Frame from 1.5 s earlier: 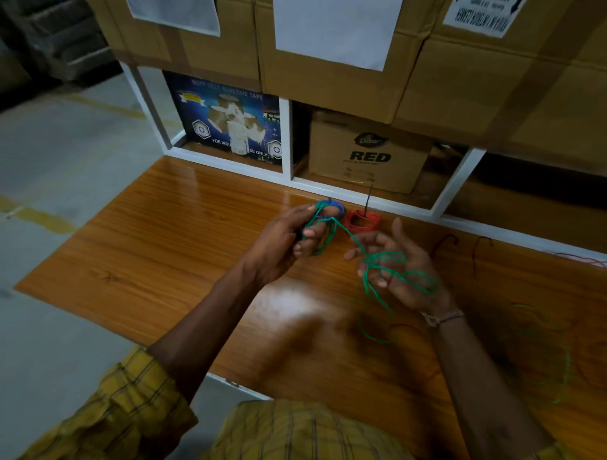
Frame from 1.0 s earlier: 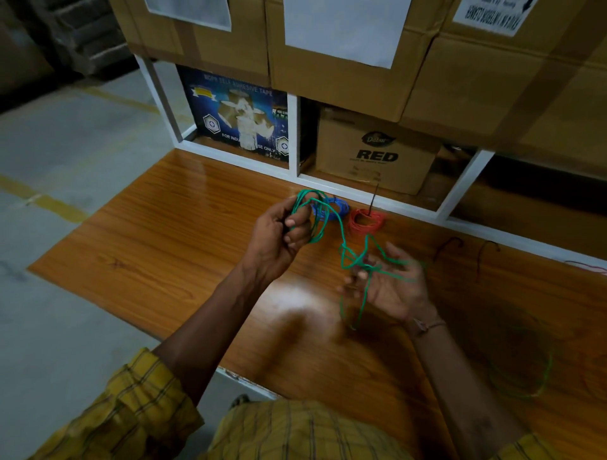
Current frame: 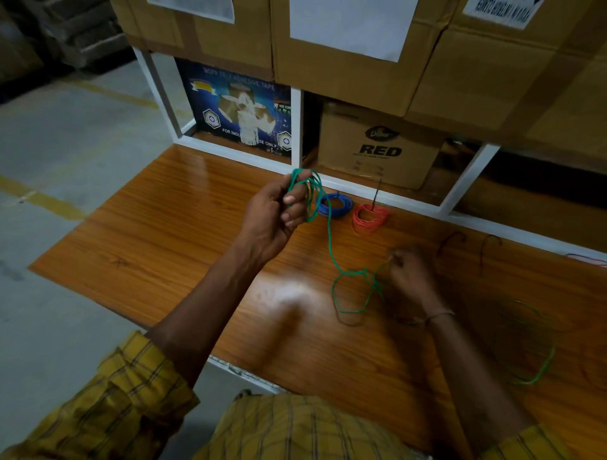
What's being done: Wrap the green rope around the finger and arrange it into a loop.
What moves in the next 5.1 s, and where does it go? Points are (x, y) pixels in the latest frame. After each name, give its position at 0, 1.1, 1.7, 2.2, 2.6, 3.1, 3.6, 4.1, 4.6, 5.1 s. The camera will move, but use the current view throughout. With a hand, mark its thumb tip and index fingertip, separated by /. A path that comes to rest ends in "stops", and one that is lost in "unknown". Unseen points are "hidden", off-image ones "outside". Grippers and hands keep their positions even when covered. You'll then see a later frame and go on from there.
green rope: (311, 197) (340, 212) (353, 221) (357, 239) (343, 215) (354, 251) (333, 220) (337, 252) (309, 214) (298, 207)
left hand: (290, 180)/(309, 178) (338, 192)/(355, 196) (354, 219)/(359, 225) (352, 227)/(375, 238) (337, 203)/(353, 201) (335, 203)/(381, 236) (269, 179)/(353, 198) (308, 201)/(363, 240) (247, 172)/(337, 199) (263, 174)/(314, 193)
right hand: (390, 258)/(385, 262) (348, 237)/(344, 252) (393, 208)/(390, 218) (373, 231)/(372, 241) (344, 288)/(347, 292) (384, 212)/(387, 218) (336, 280)/(328, 292) (381, 231)/(375, 235) (329, 252)/(321, 262) (321, 280)/(313, 274)

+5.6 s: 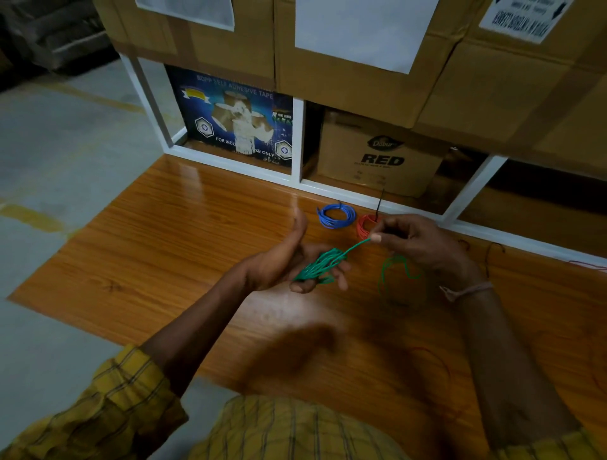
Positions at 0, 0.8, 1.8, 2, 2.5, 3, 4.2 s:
green rope: (321, 265) (310, 215) (341, 252) (339, 240) (320, 234) (326, 250) (324, 246)
left hand: (302, 209)/(347, 265) (256, 188)/(318, 190) (307, 209)/(368, 252) (283, 193)/(365, 227) (313, 215)/(296, 226) (273, 202)/(352, 240) (286, 193)/(353, 243)
right hand: (372, 237)/(370, 241) (336, 281)/(327, 299) (362, 222)/(360, 229) (360, 236)/(356, 247) (333, 297)/(329, 296) (351, 232)/(348, 237) (358, 219)/(354, 227)

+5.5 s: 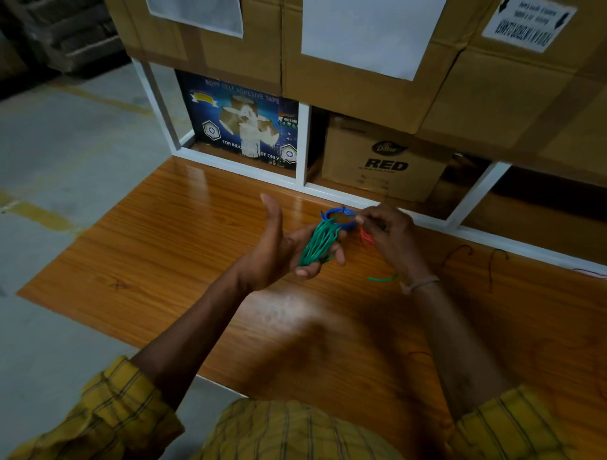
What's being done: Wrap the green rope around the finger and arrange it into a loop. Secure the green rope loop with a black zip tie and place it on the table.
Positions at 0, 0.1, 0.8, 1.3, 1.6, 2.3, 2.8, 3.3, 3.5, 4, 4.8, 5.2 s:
green rope: (321, 242) (320, 231) (328, 229) (343, 232) (362, 242) (410, 274) (421, 277) (413, 273) (413, 271) (411, 277) (417, 276) (420, 274)
black zip tie: (455, 249) (455, 249) (455, 249) (455, 249) (455, 249) (455, 249) (455, 249) (455, 248) (437, 245) (432, 252) (436, 267) (428, 260)
left hand: (276, 194)/(346, 234) (262, 188)/(345, 220) (316, 192)/(343, 227) (337, 200)/(343, 230) (360, 206)/(368, 236) (417, 248)/(413, 253) (419, 254)/(417, 260) (407, 251)/(407, 257) (406, 250)/(406, 255) (403, 255)/(403, 259) (417, 247)/(414, 255) (419, 246)/(418, 251)
right hand: (360, 220)/(357, 221) (355, 233)/(349, 235) (338, 231)/(349, 228) (364, 222)/(369, 224) (383, 227)/(384, 228) (430, 258)/(432, 263) (454, 262)/(453, 268) (444, 245)/(453, 258) (443, 257)/(449, 260) (456, 262)/(454, 258) (433, 267)/(439, 269) (443, 267)/(449, 271)

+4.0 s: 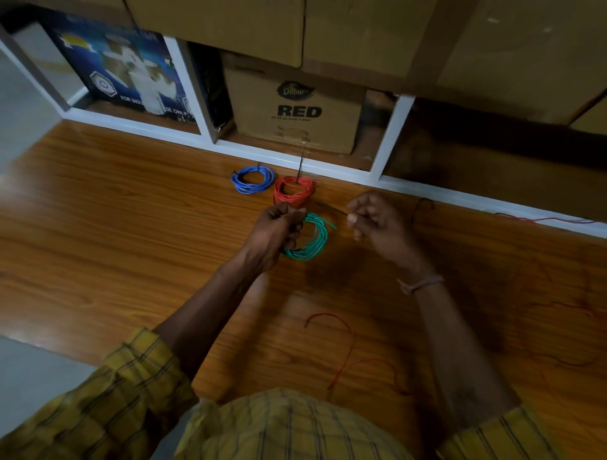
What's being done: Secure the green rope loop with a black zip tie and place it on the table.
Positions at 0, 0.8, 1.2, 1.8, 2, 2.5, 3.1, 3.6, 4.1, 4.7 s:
green rope: (309, 238) (309, 236) (313, 233) (315, 227) (317, 228) (318, 227) (319, 223) (321, 218) stops
black zip tie: (332, 209) (332, 225) (322, 218) (343, 201) (346, 191) (331, 182) (330, 174) (331, 173) (333, 175) (335, 176)
left hand: (302, 214)/(297, 219) (310, 204)/(302, 214) (313, 203)/(307, 209) (310, 200)/(317, 198) (312, 199)/(318, 199) (315, 188)/(317, 196) (317, 180)/(320, 185) (321, 175)/(323, 179) (323, 178)/(326, 182) (324, 180)/(327, 184)
right hand: (352, 217)/(350, 213) (324, 225)/(330, 226) (330, 224)/(335, 228) (336, 203)/(338, 204) (338, 194)/(339, 200) (334, 188)/(332, 194) (337, 182)/(335, 182) (343, 180)/(345, 181) (346, 180)/(346, 181) (348, 183)/(348, 184)

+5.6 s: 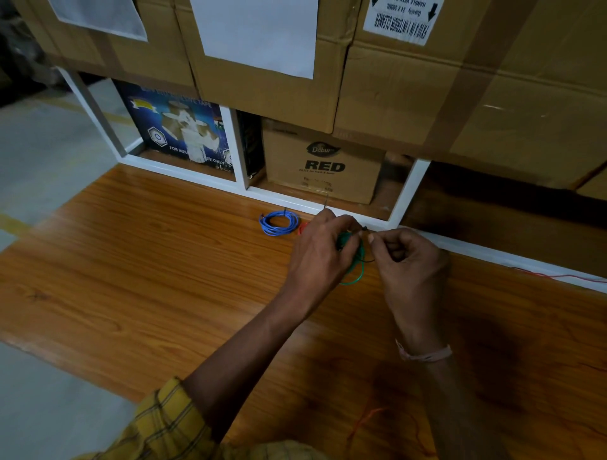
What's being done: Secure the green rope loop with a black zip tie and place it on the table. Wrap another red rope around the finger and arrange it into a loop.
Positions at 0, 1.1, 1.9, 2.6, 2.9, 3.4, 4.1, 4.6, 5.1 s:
green rope: (351, 256) (348, 254) (342, 266) (337, 279) (332, 284) (337, 286) (351, 286) (371, 258) (360, 238)
black zip tie: (365, 231) (367, 237) (367, 244) (365, 248) (368, 243) (366, 234) (362, 240) (386, 246) (393, 245)
left hand: (358, 232)/(357, 227) (358, 236)/(357, 232) (355, 246)/(357, 241) (356, 247)/(354, 248) (343, 255)/(346, 255) (347, 257)/(345, 257) (354, 262)/(352, 264) (366, 242)/(359, 236) (351, 286)/(357, 280)
right hand: (376, 236)/(374, 238) (375, 241)/(373, 238) (384, 237)/(381, 228) (368, 244)/(371, 243) (388, 231)/(388, 231) (366, 240)/(363, 238) (373, 247)/(369, 248) (376, 251)/(382, 248) (388, 275)/(389, 267)

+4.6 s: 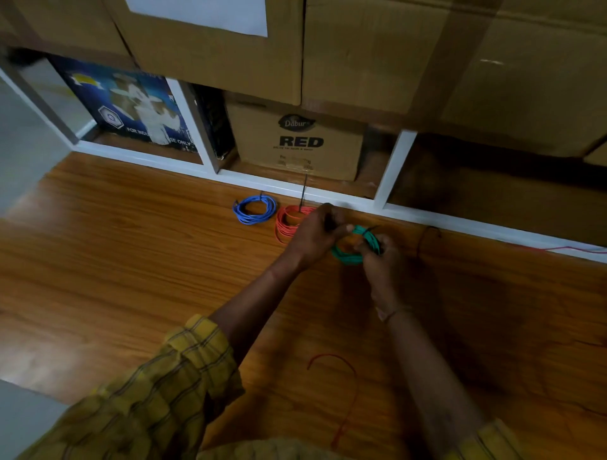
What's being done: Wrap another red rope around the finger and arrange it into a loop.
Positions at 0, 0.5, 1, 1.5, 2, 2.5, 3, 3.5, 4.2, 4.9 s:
green rope: (356, 244) (344, 221) stops
red rope: (569, 341) (569, 341) (569, 341) (365, 351) (351, 307) (333, 269) (309, 277) (333, 284) (319, 280) (343, 299)
left hand: (348, 228)/(340, 222) (334, 277)/(340, 271) (326, 362)/(322, 347) (317, 347)/(322, 363) (344, 359)/(350, 370) (322, 335)/(333, 365) (301, 291)/(316, 269) (328, 347)/(341, 345) (257, 308)/(331, 299) (299, 363)/(381, 371)
right hand: (359, 237)/(366, 233) (373, 262)/(375, 252) (357, 354)/(355, 360) (358, 395)/(360, 423) (369, 354)/(375, 365) (369, 308)/(372, 319) (329, 397)/(322, 387) (393, 322)/(382, 335) (324, 433)/(328, 434) (375, 327)/(371, 335)

